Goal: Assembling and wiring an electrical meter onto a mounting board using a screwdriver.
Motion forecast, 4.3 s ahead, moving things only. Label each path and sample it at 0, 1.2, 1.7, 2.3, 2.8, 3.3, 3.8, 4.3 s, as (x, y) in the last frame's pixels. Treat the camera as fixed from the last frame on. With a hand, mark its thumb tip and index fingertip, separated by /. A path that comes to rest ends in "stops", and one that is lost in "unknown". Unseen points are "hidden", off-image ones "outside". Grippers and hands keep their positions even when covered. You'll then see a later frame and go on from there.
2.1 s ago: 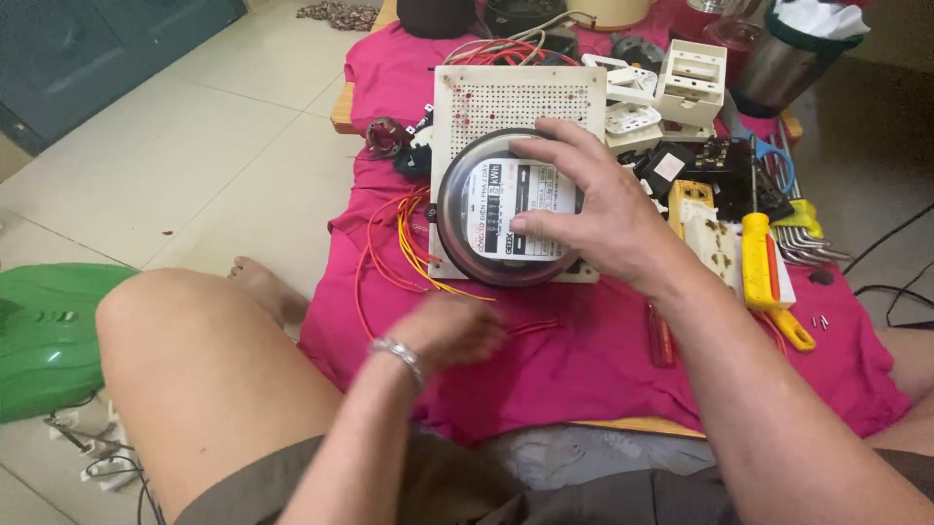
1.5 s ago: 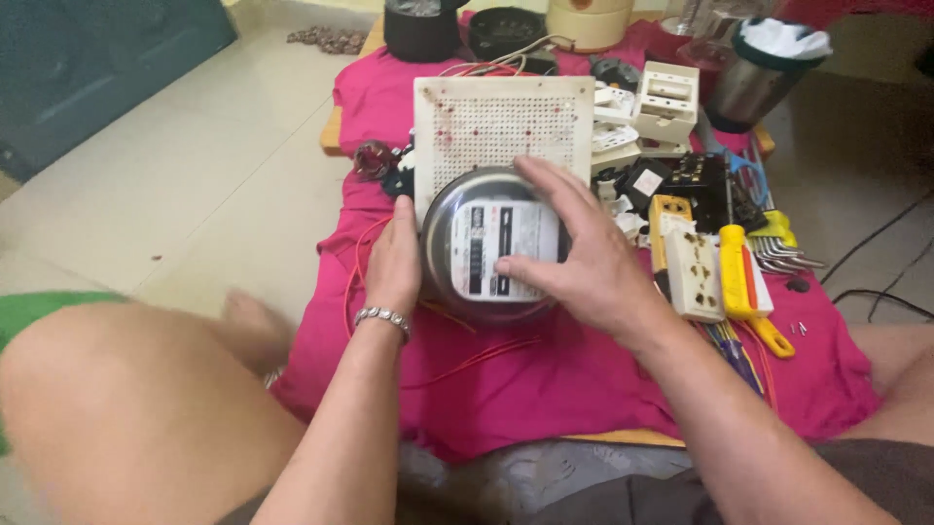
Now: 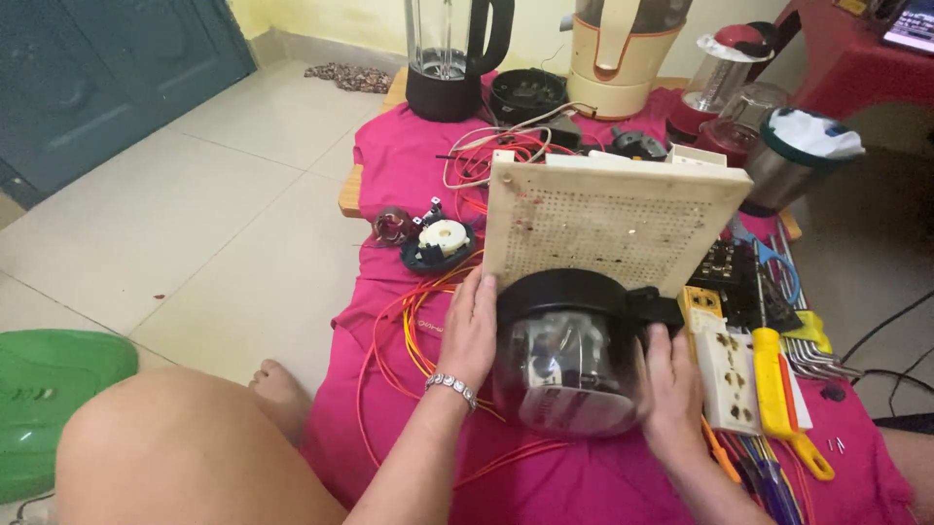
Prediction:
electric meter on white perforated board: (587, 292) (599, 297) (595, 297) (592, 301) (595, 298) (593, 300) (596, 289) (620, 301)
round metal motor stator with copper coils: (391, 226) (389, 226) (377, 229) (420, 212) (420, 205) (396, 210) (421, 275) (546, 322)
small black and metal motor bracket: (430, 211) (430, 211) (430, 211) hidden hidden hidden hidden (577, 347)
left hand: (488, 282)/(489, 269) (389, 237)/(367, 217) (369, 228)/(364, 223) (409, 209)/(416, 220) (411, 201)/(409, 198) (387, 210)/(395, 208) (420, 265)/(437, 261) (539, 326)/(568, 315)
right hand: (662, 334)/(655, 349) (657, 364)/(663, 345) (666, 346)/(655, 359) (657, 361)/(660, 336) (666, 344)/(655, 352) (667, 345)/(659, 360) (663, 342)/(661, 368) (680, 349)/(673, 353)

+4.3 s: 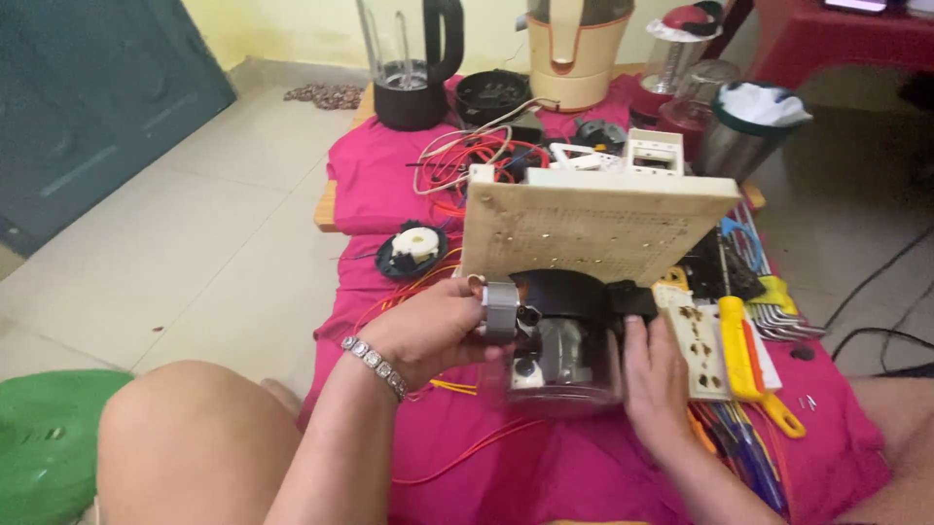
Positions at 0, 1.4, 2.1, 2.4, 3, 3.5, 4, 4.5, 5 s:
round metal motor stator with copper coils: (498, 312) (702, 327) (707, 333) (712, 335) (726, 324) (756, 329) (809, 331) (775, 282) (759, 279)
small black and metal motor bracket: (527, 332) (739, 326) (842, 350) (806, 372) hidden hidden hidden hidden hidden
left hand: (487, 316)/(517, 303) (704, 330)/(717, 331) (698, 338)/(713, 330) (706, 343)/(713, 330) (721, 329)/(720, 323) (742, 329)/(726, 315) (730, 327)/(712, 313) (714, 335)/(708, 319) (760, 393)/(752, 349)
right hand: (637, 325)/(634, 330) (765, 351)/(735, 329) (876, 353)/(868, 360) (818, 357)/(822, 356) (817, 315)/(781, 316) (778, 332)/(763, 312) (826, 336)/(846, 320) (798, 292)/(811, 286) (776, 281)/(776, 289)

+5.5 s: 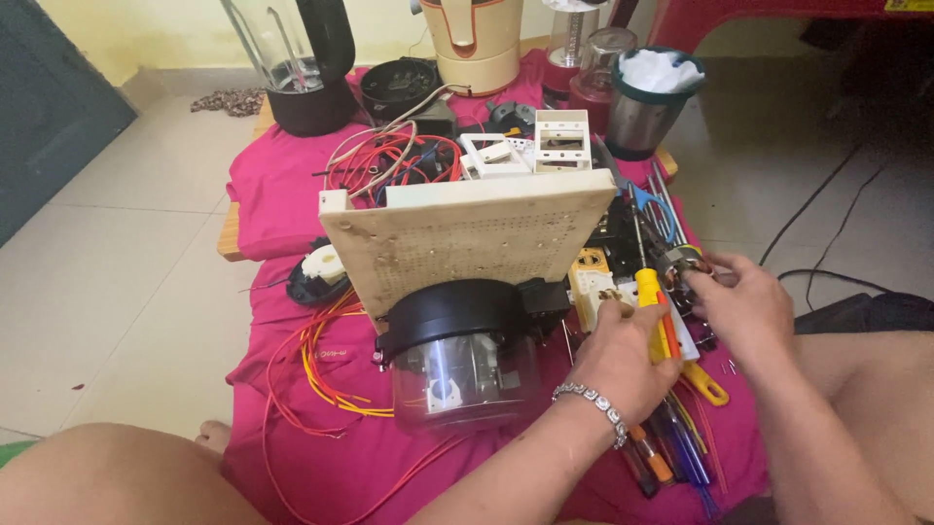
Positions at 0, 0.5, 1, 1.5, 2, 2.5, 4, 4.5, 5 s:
black round cover with white gear: (321, 271) (321, 271) (321, 271) (321, 271) (321, 271) (321, 271) (280, 205) stops
left hand: (668, 365)/(661, 309) (639, 391)/(633, 338) (576, 360)/(587, 319) (407, 340)/(447, 330) (292, 309)/(310, 309) (278, 321)/(280, 316) (272, 232)/(276, 232) (280, 240)/(286, 242) (278, 330)/(265, 326)
right hand: (692, 280)/(711, 261) (688, 280)/(701, 261) (695, 288)/(715, 260) (680, 296)/(700, 260) (675, 295)/(700, 260) (675, 288)/(708, 250) (627, 256)/(655, 257) (629, 259)/(655, 259) (640, 287)/(650, 253)

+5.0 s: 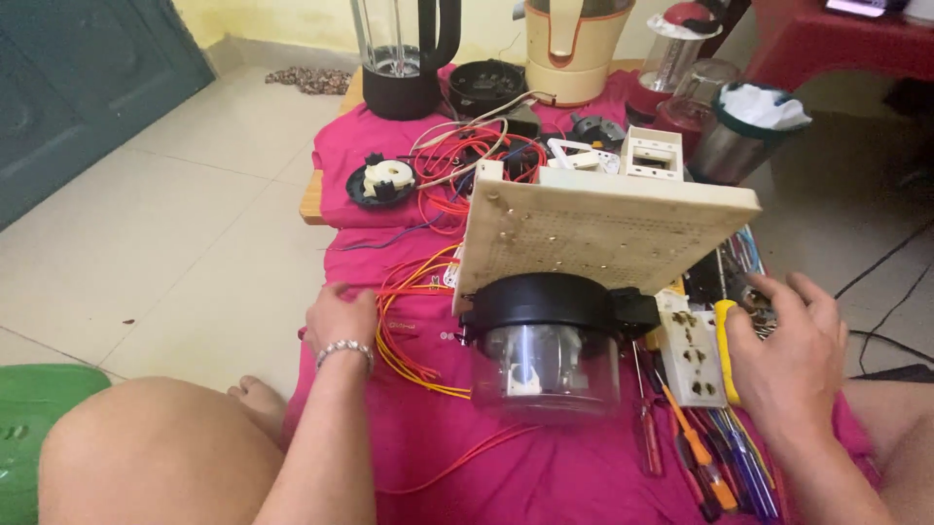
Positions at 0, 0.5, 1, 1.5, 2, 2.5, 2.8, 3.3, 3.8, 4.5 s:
round metal motor stator with copper coils: (759, 309) hidden hidden hidden (751, 288) (768, 299) (778, 305) stops
bunch of red and yellow wires: (382, 321) (383, 308) (362, 299) (424, 184) (471, 165) (492, 137) (504, 137) (486, 138) stops
long red wire: (423, 486) (423, 486) (402, 502) (402, 390) (470, 430) (449, 393) (438, 373) (422, 344) (419, 339) (537, 169)
left hand: (364, 295)/(349, 290) (382, 312)/(364, 317) (376, 272)/(378, 294) (426, 210)/(418, 203) (454, 171)/(439, 186) (536, 173)/(491, 154) (535, 187)/(515, 168) (418, 179)/(427, 181) (457, 283)/(445, 275) (488, 203)/(491, 198)
right hand: (743, 317)/(757, 287) (726, 320)/(737, 289) (712, 298)/(719, 279) (714, 297)/(720, 276) (732, 279)/(745, 271) (692, 290)/(702, 305) (675, 286)/(676, 288) (664, 285)/(675, 281) stops

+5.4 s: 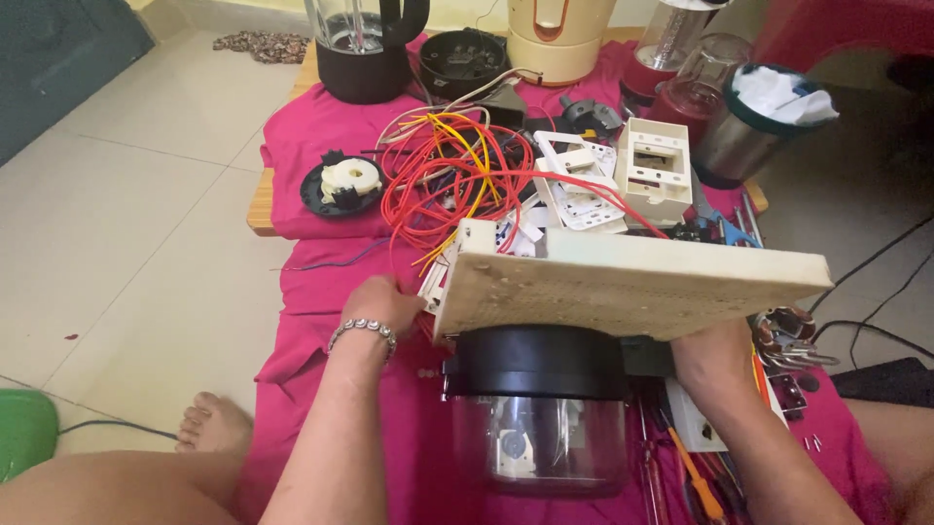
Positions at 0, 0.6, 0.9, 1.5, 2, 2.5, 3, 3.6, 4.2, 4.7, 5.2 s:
electric meter on white perforated board: (569, 343) (569, 343) (569, 343) (569, 343) (569, 343) (562, 343) (533, 345) (522, 333) stops
thin blue wire: (336, 262) (336, 262) (336, 262) (359, 279) (349, 315) stops
left hand: (422, 308)/(399, 306) (451, 194)/(456, 190) (393, 208)/(365, 207) (416, 185)/(422, 196) (402, 242)/(387, 238) (466, 327)/(456, 303) (424, 343)/(426, 353) (417, 319)/(424, 332) (338, 330)/(408, 299) (390, 329)/(398, 308) (413, 331)/(424, 316)
right hand: (667, 317)/(669, 311) (673, 320)/(675, 313) (673, 320)/(672, 314) (678, 318)/(675, 312) (681, 325)/(678, 319) (685, 416)/(676, 378) (660, 404)/(650, 338) (611, 368)/(633, 321) (567, 487)/(618, 380) (567, 486)/(614, 385) (576, 490)/(618, 390)

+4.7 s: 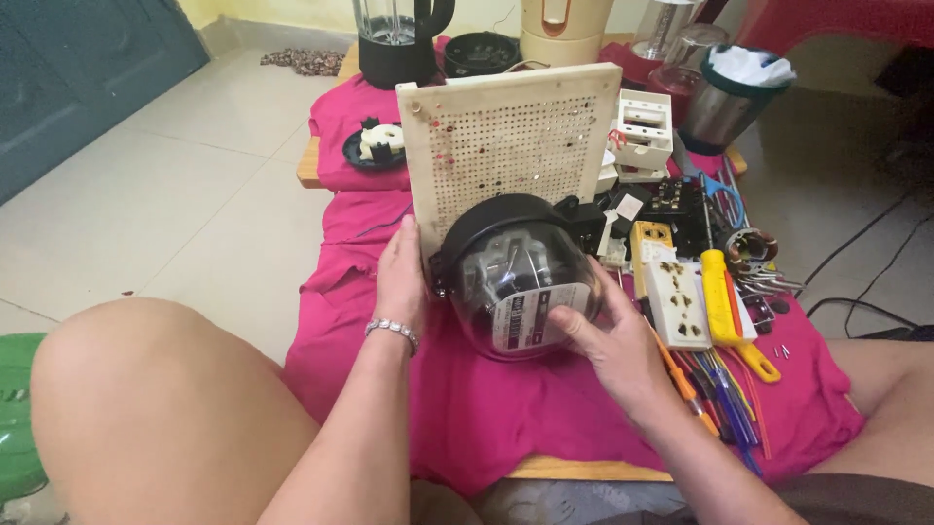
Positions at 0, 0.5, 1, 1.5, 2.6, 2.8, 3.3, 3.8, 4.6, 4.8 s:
large yellow and red screwdriver: (718, 286) (718, 286) (718, 286) (718, 286) (718, 286) (713, 278) (744, 291) (671, 394) (689, 429) (687, 425)
left hand: (411, 221)/(417, 220) (428, 225)/(437, 226) (575, 278)/(522, 197) (567, 271)/(525, 199) (559, 260)/(524, 200) (559, 261)/(522, 201) (560, 262)/(522, 201) (563, 271)/(527, 211) (579, 293)/(544, 208) (579, 291)/(544, 208)
right hand: (541, 309)/(582, 255) (548, 313)/(586, 260) (549, 298)/(584, 253) (673, 332)/(670, 320) (768, 330)/(775, 336) (711, 289)/(746, 295) (775, 315)/(775, 308) (710, 406)/(667, 386) (715, 444)/(684, 418) (714, 439)/(677, 418)

